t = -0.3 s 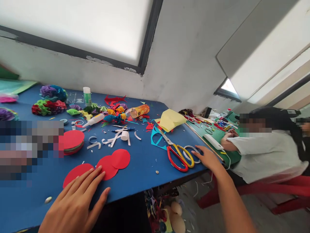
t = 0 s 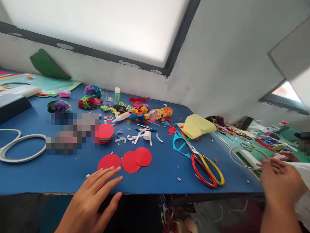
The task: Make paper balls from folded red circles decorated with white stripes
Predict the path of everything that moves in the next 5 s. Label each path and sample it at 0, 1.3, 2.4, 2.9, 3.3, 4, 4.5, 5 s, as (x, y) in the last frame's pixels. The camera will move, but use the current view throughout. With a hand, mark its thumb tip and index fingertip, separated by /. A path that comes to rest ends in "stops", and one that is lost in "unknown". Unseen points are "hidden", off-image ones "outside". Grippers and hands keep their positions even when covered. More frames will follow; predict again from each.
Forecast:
white tape roll: (248, 158) (133, 146) (143, 141) (143, 140) (144, 140) (126, 148) (122, 148) (117, 152)
left hand: (119, 192)/(123, 175) (117, 185)/(120, 167) (166, 186)/(155, 160) (167, 185)/(156, 159) (166, 187)/(157, 160) (108, 153)/(105, 146) (106, 161)/(109, 159) (99, 165)/(105, 161)
right hand: (260, 155)/(261, 157) (142, 143)/(141, 138) (152, 140)/(151, 135) (152, 140)/(151, 135) (152, 140)/(152, 134) (138, 143)/(137, 135) (135, 145)/(126, 137) (127, 153)/(114, 155)

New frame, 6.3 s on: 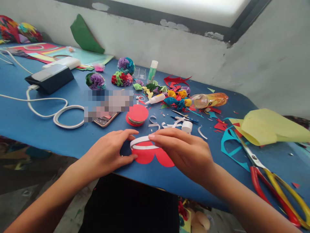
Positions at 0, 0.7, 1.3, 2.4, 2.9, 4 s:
white tape roll: (146, 143) (148, 144) (152, 143) (159, 144) (161, 145) (162, 145)
left hand: (136, 155)/(138, 135) (136, 156)/(138, 138) (135, 156)/(136, 147) (137, 154)/(138, 153) (137, 151)/(142, 149) (138, 158)/(144, 145)
right hand: (162, 142)/(148, 140) (164, 143)/(149, 142) (167, 145)/(153, 142) (162, 146)/(150, 145) (164, 142)/(152, 141) (166, 142)/(154, 140)

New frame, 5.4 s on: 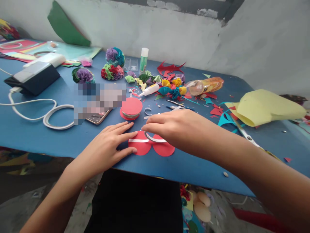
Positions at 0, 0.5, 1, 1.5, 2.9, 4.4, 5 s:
white tape roll: (157, 136) (157, 136) hidden hidden (190, 143) (179, 133) (180, 133)
red paper circle: hidden hidden hidden hidden (185, 138) (191, 139) (191, 140)
left hand: (136, 151)/(138, 133) (136, 150)/(138, 133) (136, 151)/(138, 133) (136, 151)/(138, 133) (137, 151)/(138, 132) (216, 189)/(201, 156) (215, 188)/(196, 152)
right hand: (160, 131)/(148, 130) (160, 132)/(149, 132) (154, 138)/(147, 141) (153, 142)/(148, 146) (197, 143)/(184, 125) (193, 125)/(177, 121) (194, 127)/(180, 125)

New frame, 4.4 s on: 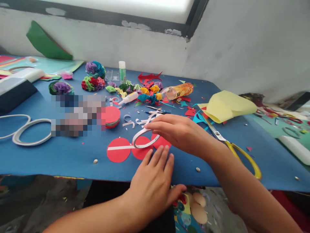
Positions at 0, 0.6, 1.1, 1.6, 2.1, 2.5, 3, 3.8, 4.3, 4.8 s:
white tape roll: (146, 138) (148, 139) (147, 139) (147, 139) (147, 140) (149, 142) (148, 143) (151, 134) (153, 133) (150, 134)
red paper circle: (119, 150) (119, 150) (119, 150) (119, 150) (119, 150) (124, 142) (123, 143) (124, 145) (124, 151) (120, 147)
left hand: (186, 187)/(174, 157) (186, 186)/(171, 154) (186, 187)/(173, 154) (186, 186)/(173, 154) (185, 185)/(173, 154) (185, 187)/(173, 155) (185, 187)/(173, 158) (153, 191)/(147, 157) (135, 158)/(132, 134) (160, 180)/(156, 155)
right hand: (158, 130)/(145, 127) (159, 132)/(148, 131) (158, 133)/(145, 133) (158, 134)/(146, 133) (160, 134)/(147, 135) (164, 136)/(152, 137) (161, 134)/(147, 137) (163, 125)/(153, 126) (164, 121)/(158, 120) (161, 124)/(154, 126)

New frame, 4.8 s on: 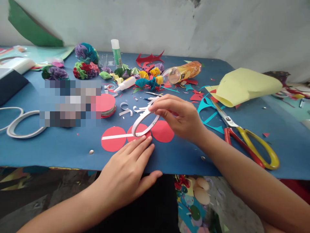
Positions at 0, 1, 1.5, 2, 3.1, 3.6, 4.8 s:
white tape roll: (146, 122) (148, 124) (148, 124) (150, 126) (177, 124) (174, 127) (188, 135)
right hand: (159, 110)/(149, 112) (160, 110)/(149, 115) (160, 111)/(149, 115) (165, 114)/(152, 122) (191, 117)/(177, 121) (182, 125)/(176, 131) (204, 136)/(208, 112)

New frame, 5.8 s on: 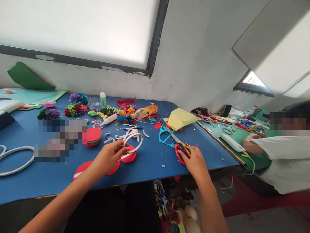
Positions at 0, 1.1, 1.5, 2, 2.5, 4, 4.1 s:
scissors with red and yellow handles: (180, 144) (171, 192) (161, 186) (159, 188) (159, 187) (157, 182) (157, 181)
left hand: (130, 145)/(128, 151) (128, 150)/(127, 146) (128, 153)/(127, 148) unknown
right hand: (180, 148)/(182, 145) (177, 222)/(178, 193) (165, 212)/(168, 187) (166, 216)/(170, 188) (165, 214)/(168, 188) (164, 198)/(165, 180) (164, 198)/(166, 180)

